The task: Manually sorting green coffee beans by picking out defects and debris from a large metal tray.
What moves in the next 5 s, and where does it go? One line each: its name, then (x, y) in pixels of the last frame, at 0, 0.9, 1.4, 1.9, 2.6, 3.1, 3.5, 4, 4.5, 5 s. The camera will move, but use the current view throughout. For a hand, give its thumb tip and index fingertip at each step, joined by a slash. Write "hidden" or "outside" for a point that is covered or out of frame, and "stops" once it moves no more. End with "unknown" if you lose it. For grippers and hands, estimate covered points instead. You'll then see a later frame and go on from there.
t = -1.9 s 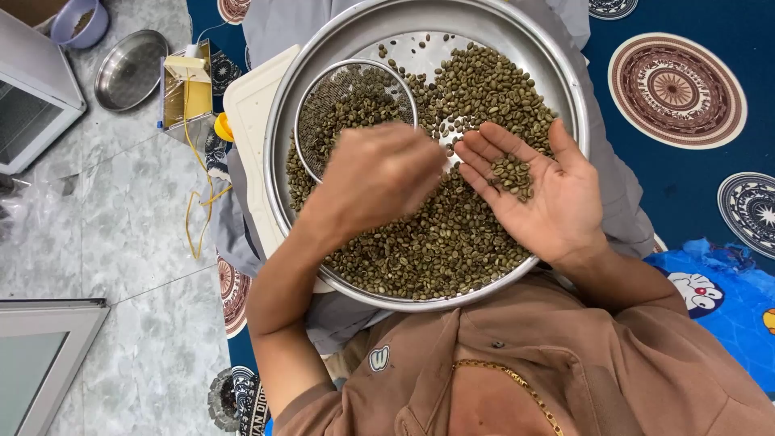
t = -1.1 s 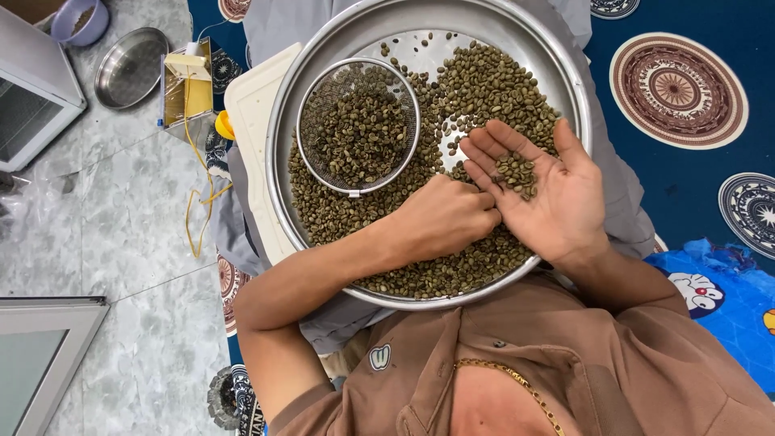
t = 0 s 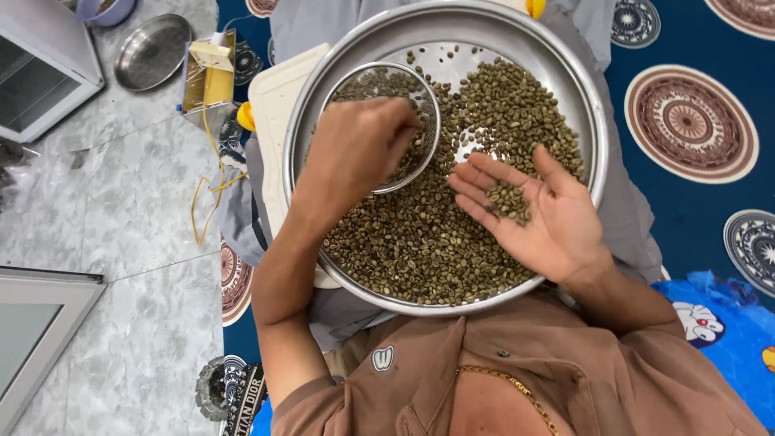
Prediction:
handful of green coffee beans: (507, 201) (504, 208) (499, 208) (504, 210) (505, 207) (507, 211) (510, 212) (509, 209) (504, 218) (504, 217)
left hand: (408, 121)/(410, 126) (490, 205)/(484, 200) (458, 186)/(461, 179) (490, 189)/(488, 188) (478, 216)/(479, 208) (500, 193)/(506, 184) (511, 185)/(512, 180) (493, 192)/(499, 191) (506, 191)/(506, 188) (500, 193)/(501, 189)
right hand: (542, 149)/(476, 161) (548, 143)/(475, 157) (541, 149)/(468, 162) (544, 147)/(473, 164) (544, 144)/(465, 158) (549, 136)/(489, 162) (548, 133)/(494, 167) (556, 142)/(482, 157) (544, 141)/(480, 173) (542, 145)/(486, 179)

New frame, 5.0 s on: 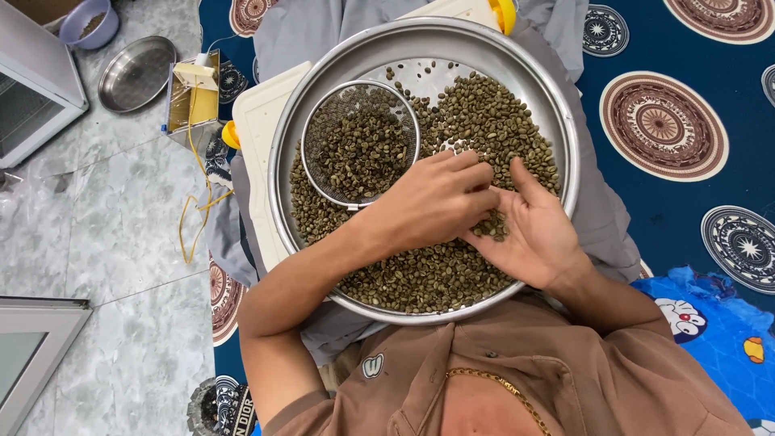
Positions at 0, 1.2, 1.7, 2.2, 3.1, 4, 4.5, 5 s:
handful of green coffee beans: (490, 225) (493, 220) (492, 220) (493, 221) (498, 229) (501, 225) (506, 233) (505, 231)
left hand: (487, 202)/(487, 198) (483, 197)/(481, 192) (476, 201)/(478, 198) (479, 196)/(484, 188) (487, 201)/(491, 200) (485, 204)/(486, 202) (497, 223)/(505, 222) (496, 210)/(502, 207)
right hand: (525, 156)/(472, 188) (530, 154)/(466, 182) (526, 155)/(464, 176) (526, 155)/(474, 187) (526, 161)/(471, 186) (528, 158)/(478, 184) (533, 155)/(457, 168) (527, 158)/(486, 183)

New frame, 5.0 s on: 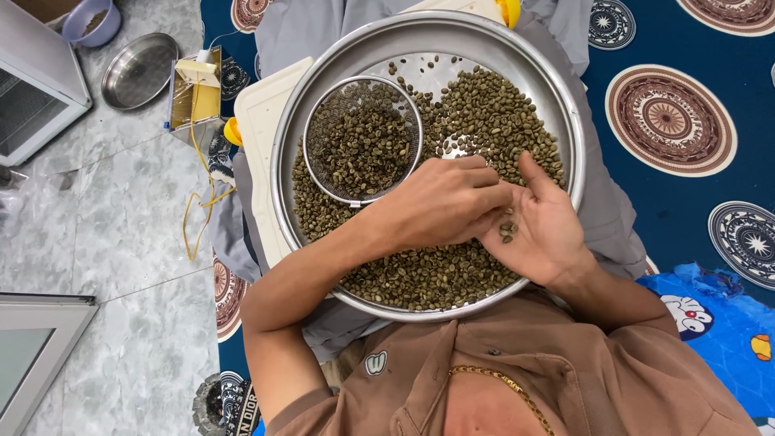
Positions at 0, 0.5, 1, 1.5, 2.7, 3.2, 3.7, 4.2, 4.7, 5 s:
left hand: (499, 206)/(504, 203) (491, 220)/(496, 213) (507, 223)/(512, 213) (480, 239)/(488, 228) (497, 214)/(493, 206) (485, 198)/(488, 199) (476, 188)/(476, 183) (466, 210)/(465, 202) (481, 209)/(483, 208) (485, 194)/(485, 195)
right hand: (530, 153)/(488, 179) (532, 151)/(469, 168) (526, 156)/(457, 170) (535, 153)/(466, 165) (537, 149)/(473, 164) (545, 148)/(477, 163) (544, 146)/(472, 163) (541, 148)/(465, 160) (543, 146)/(465, 158) (547, 145)/(464, 167)

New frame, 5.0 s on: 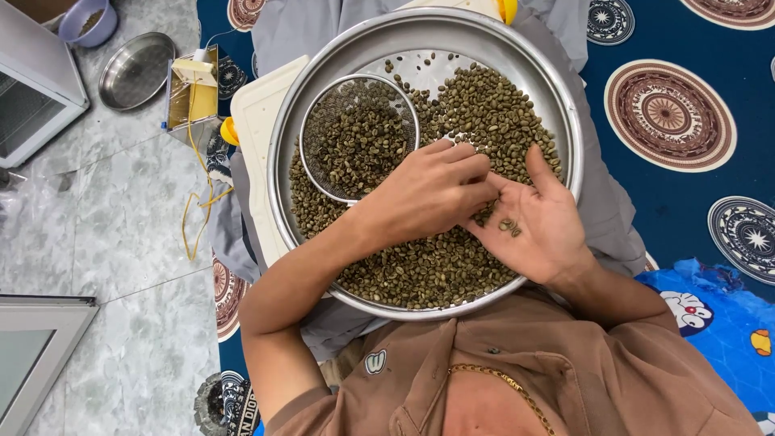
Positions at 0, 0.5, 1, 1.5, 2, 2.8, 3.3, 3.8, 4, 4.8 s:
handful of green coffee beans: (499, 220) (497, 216) (497, 215) (498, 215) (501, 215) (503, 217) (500, 218) (500, 216) (500, 215) (367, 87)
left hand: (483, 191)/(483, 192) (490, 188)/(490, 186) (462, 178)/(467, 173) (481, 190)/(485, 186) (481, 201)/(483, 200) (483, 192)/(484, 195) (491, 187)/(492, 190) (488, 187)/(488, 186) (486, 192)/(486, 186) (306, 435)/(355, 407)
right hand: (545, 140)/(462, 164) (541, 141)/(480, 170) (541, 143)/(464, 163) (541, 147)/(470, 161) (539, 142)/(471, 157) (530, 150)/(493, 174) (530, 142)/(502, 178) (532, 145)/(502, 179) (530, 149)/(499, 176) (344, 3)/(306, 60)

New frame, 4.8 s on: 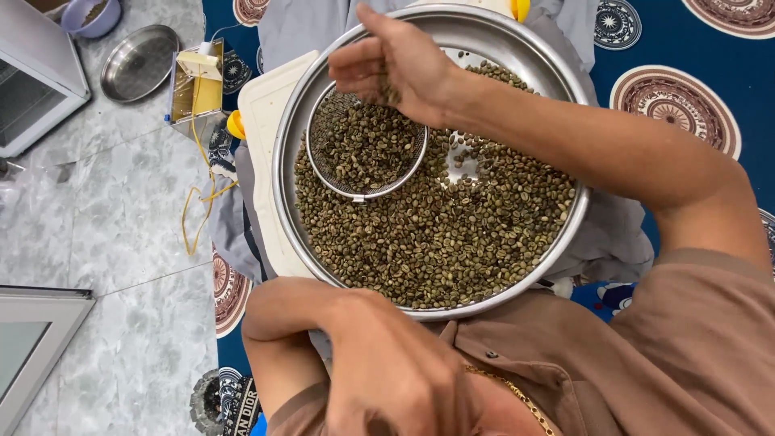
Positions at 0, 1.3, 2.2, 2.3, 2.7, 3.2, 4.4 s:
small round mesh strainer: (367, 136) (370, 115) (401, 71) (399, 79) (371, 137) stops
left hand: (331, 421)/(376, 397) (331, 190)/(329, 183) (357, 242)/(353, 250) (357, 242)/(355, 243) (366, 231)/(373, 234) (401, 199)/(395, 183) (474, 168)/(471, 166)
right hand: (370, 11)/(328, 63) (419, 164)/(433, 142) (412, 132)/(423, 113) (418, 137)/(416, 116) (451, 222)/(455, 179) (443, 155)/(452, 172) (520, 157)/(486, 166)

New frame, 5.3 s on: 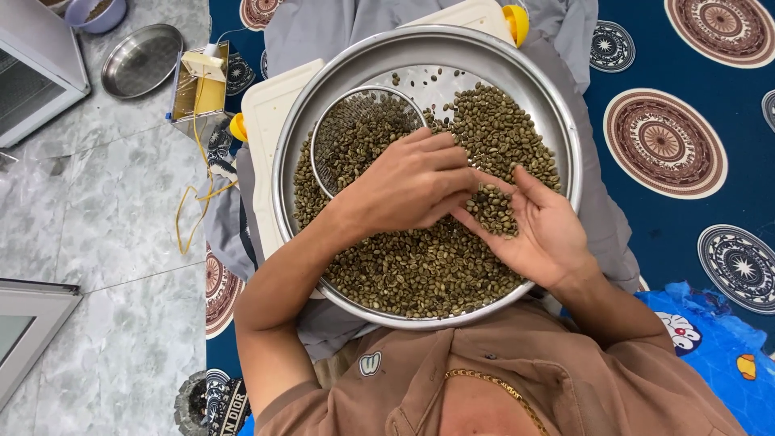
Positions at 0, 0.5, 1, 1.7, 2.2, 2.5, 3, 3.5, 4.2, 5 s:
left hand: (471, 191)/(471, 186) (474, 204)/(468, 196) (473, 211)/(476, 200) (479, 210)/(473, 199) (469, 230)/(468, 219) (488, 217)/(483, 204) (477, 190)/(474, 186) (462, 206)/(466, 200) (484, 196)/(479, 189) (466, 199)/(466, 194)

